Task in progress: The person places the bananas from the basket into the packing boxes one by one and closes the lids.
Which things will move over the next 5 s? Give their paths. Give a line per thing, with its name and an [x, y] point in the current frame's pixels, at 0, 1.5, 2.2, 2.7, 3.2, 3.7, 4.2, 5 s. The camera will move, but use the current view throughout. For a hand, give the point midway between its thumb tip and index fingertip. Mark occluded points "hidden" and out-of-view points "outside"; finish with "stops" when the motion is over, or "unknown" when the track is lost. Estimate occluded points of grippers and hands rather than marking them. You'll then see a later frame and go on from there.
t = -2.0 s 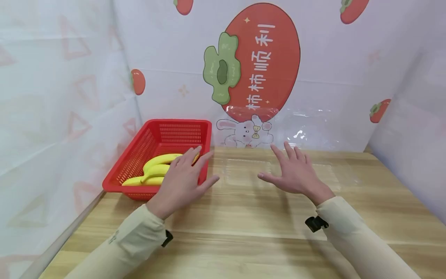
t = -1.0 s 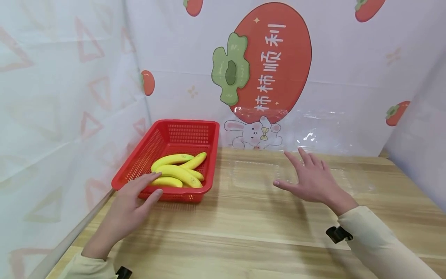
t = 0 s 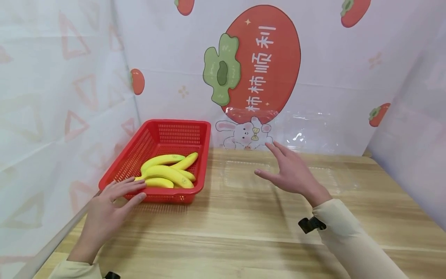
right hand: [261, 158] [173, 141] [172, 139] [169, 142] [160, 157] [161, 172] [161, 179] [161, 181]

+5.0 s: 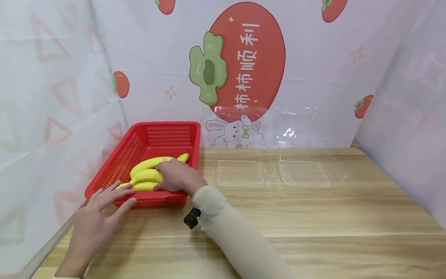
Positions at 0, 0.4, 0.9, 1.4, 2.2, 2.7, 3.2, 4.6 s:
curved yellow banana: [153, 175] [152, 177] [148, 167] [155, 155] [154, 153] [155, 154] [156, 154] [172, 142]
right hand: [150, 184] [152, 181] [151, 172] [158, 157] [157, 155] [158, 156] [159, 156] [177, 144]

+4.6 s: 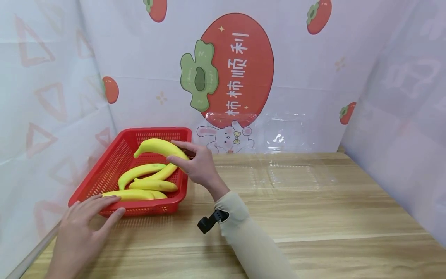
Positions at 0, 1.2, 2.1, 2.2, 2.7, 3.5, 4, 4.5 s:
curved yellow banana: [164, 147] [197, 142] [227, 140] [230, 139] [236, 135] [239, 137] [237, 144] [231, 155]
right hand: [168, 149] [201, 144] [231, 143] [234, 142] [241, 138] [244, 140] [242, 146] [233, 156]

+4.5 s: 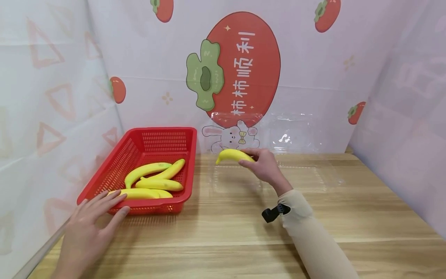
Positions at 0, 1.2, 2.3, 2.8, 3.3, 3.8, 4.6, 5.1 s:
curved yellow banana: [236, 155] [233, 169] [233, 172] [237, 177] stops
right hand: [239, 156] [234, 173] [237, 170] [237, 160] [240, 151] stops

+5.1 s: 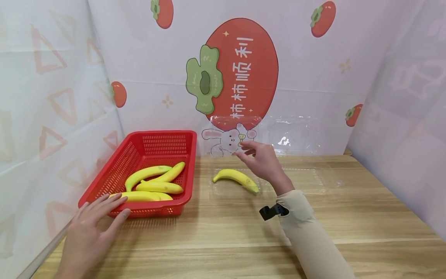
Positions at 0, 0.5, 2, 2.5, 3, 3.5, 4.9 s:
right hand: [238, 150] [230, 147] [203, 149] [187, 153] [166, 156] [162, 157] [146, 180]

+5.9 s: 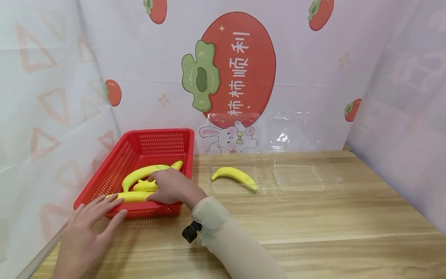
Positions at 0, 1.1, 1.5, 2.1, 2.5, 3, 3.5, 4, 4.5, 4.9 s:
right hand: [145, 193] [148, 200] [147, 199] [148, 198] [150, 201] [153, 194] [153, 187] [151, 196] [151, 200] [143, 202]

